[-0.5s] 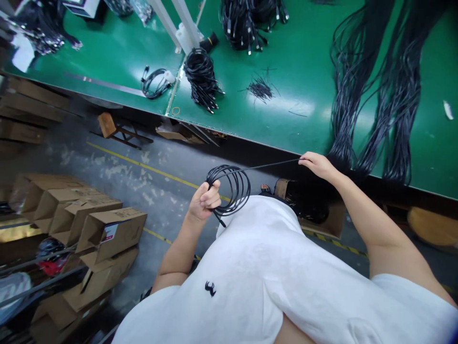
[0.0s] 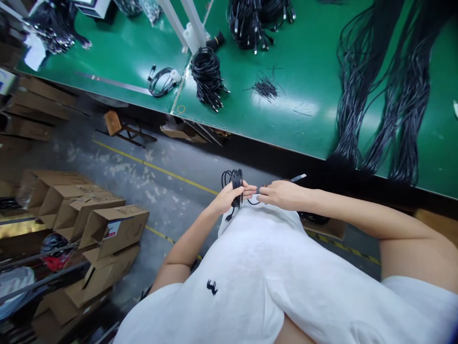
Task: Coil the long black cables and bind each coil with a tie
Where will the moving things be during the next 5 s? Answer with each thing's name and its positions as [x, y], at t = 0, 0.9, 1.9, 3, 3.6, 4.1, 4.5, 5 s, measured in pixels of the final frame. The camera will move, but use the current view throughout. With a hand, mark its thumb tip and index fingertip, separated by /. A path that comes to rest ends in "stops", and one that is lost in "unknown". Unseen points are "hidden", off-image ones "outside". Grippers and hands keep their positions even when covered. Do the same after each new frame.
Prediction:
black USB cable: [235, 187] [224, 163] [221, 155] [236, 104] [242, 95] [247, 107] [229, 108] [229, 109]
left hand: [246, 187]/[246, 186] [227, 175]/[229, 177] [211, 157]/[215, 161] [235, 98]/[234, 110] [239, 93]/[244, 103] [240, 101]/[243, 115] [226, 108]/[230, 114] [224, 107]/[230, 110]
right hand: [264, 198]/[263, 200] [229, 173]/[236, 181] [230, 143]/[234, 151] [297, 115]/[298, 116] [305, 122]/[304, 124] [244, 115]/[246, 123] [229, 112]/[233, 118] [228, 113]/[232, 122]

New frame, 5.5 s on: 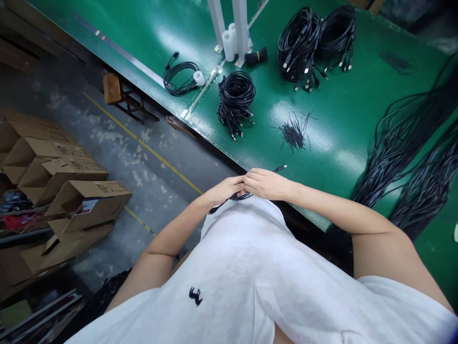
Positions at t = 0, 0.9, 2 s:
black USB cable: [241, 192] [243, 158] [254, 165]
left hand: [250, 185]/[244, 189] [247, 168]/[252, 156] [252, 158]/[256, 152]
right hand: [246, 188]/[245, 187] [249, 164]/[250, 163] [259, 161]/[262, 162]

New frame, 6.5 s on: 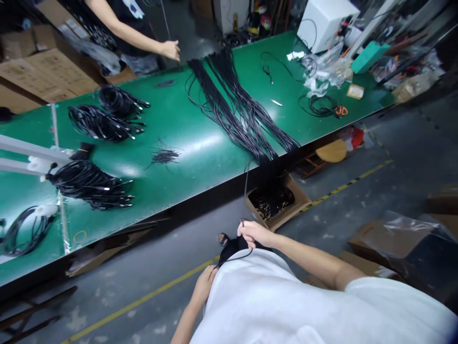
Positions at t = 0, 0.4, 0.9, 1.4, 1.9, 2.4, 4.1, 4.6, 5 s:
black USB cable: [245, 220] [270, 218] [302, 202] [283, 179] [265, 206] hidden [216, 232] [205, 298] [174, 276]
left hand: [218, 269]/[222, 269] [235, 243]/[241, 240] [254, 213]/[256, 209] [238, 231]/[239, 227] [238, 234]/[240, 230] [240, 195]/[232, 184] [204, 266]/[212, 268] [158, 298]/[171, 282] [161, 305]/[177, 299]
right hand: [244, 224]/[245, 228] [271, 228]/[273, 232] [321, 212]/[309, 212] [311, 177]/[303, 177] [288, 200]/[283, 201] unknown

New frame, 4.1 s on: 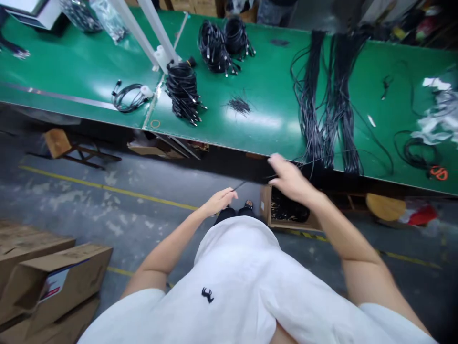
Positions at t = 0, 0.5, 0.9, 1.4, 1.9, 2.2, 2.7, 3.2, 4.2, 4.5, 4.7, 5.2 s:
black USB cable: [254, 180] [221, 213] [214, 183] [195, 198] [176, 185] [197, 208] [204, 195] [178, 182] [219, 193] [215, 198] [199, 190] [187, 189]
left hand: [231, 195]/[232, 201] [199, 187]/[206, 187] [202, 191]/[209, 196] [174, 168]/[180, 164] [157, 178]/[163, 175] [192, 181]/[197, 183] [194, 182]/[199, 186] [151, 169]/[158, 162] [210, 186]/[213, 190] [202, 187]/[203, 191] [165, 178]/[162, 184] [191, 177]/[196, 182]
right hand: [251, 185]/[247, 173] [237, 206]/[236, 206] [232, 165]/[232, 167] [228, 211]/[230, 213] [292, 154]/[291, 154] [237, 210]/[237, 214] [273, 172]/[271, 177] [276, 183]/[277, 187] [296, 145]/[294, 149] [290, 146]/[290, 150] [277, 165]/[280, 171] [244, 191]/[245, 194]

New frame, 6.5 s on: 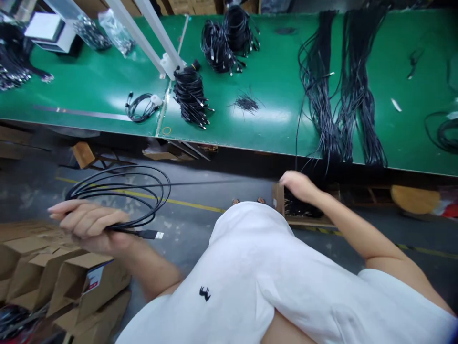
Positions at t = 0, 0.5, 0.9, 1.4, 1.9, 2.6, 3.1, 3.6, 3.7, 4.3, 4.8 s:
black USB cable: [123, 198] [222, 200] [203, 198] [232, 209] [208, 208] [200, 208] [230, 205] [233, 214] [228, 199] [209, 178] [218, 168]
left hand: [156, 174]/[169, 174] [228, 203]/[233, 207] [174, 190]/[179, 195] [224, 217]/[228, 221] [189, 199]/[200, 192] [196, 202]/[200, 190] [238, 218]/[243, 220] [232, 219]/[231, 226] [226, 198]/[225, 203] [197, 174]/[201, 184] [201, 161]/[210, 165]
right hand: [283, 184]/[280, 192] [240, 184]/[241, 190] [279, 174]/[280, 179] [246, 190]/[250, 192] [278, 178]/[281, 178] [286, 185]/[290, 184] [250, 198]/[253, 201] [229, 206]/[228, 202] [230, 189]/[233, 191] [218, 170]/[223, 172] [217, 155]/[214, 157]

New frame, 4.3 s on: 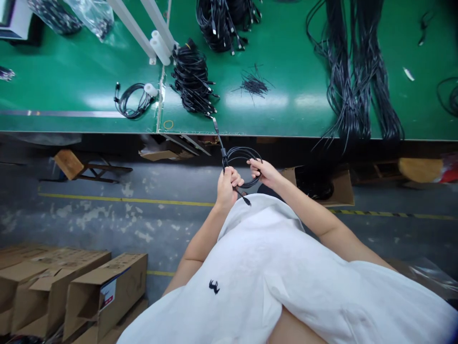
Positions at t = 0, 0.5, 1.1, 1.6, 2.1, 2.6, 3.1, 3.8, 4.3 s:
black USB cable: [241, 167] [250, 154] [238, 94] [249, 87] [253, 92] [241, 92] [249, 100] [236, 127] [238, 126]
left hand: [231, 164]/[235, 174] [235, 148]/[243, 152] [232, 86]/[235, 101] [235, 73]/[243, 87] [249, 79]/[249, 95] [239, 88]/[242, 100] [248, 101]/[250, 105] [240, 108]/[239, 117] [243, 107]/[240, 117]
right hand: [249, 157]/[251, 160] [243, 141]/[239, 144] [243, 92]/[248, 104] [246, 81]/[243, 85] [251, 88]/[252, 98] [275, 82]/[276, 76] [247, 105]/[251, 111] [240, 114]/[239, 120] [240, 113]/[244, 117]

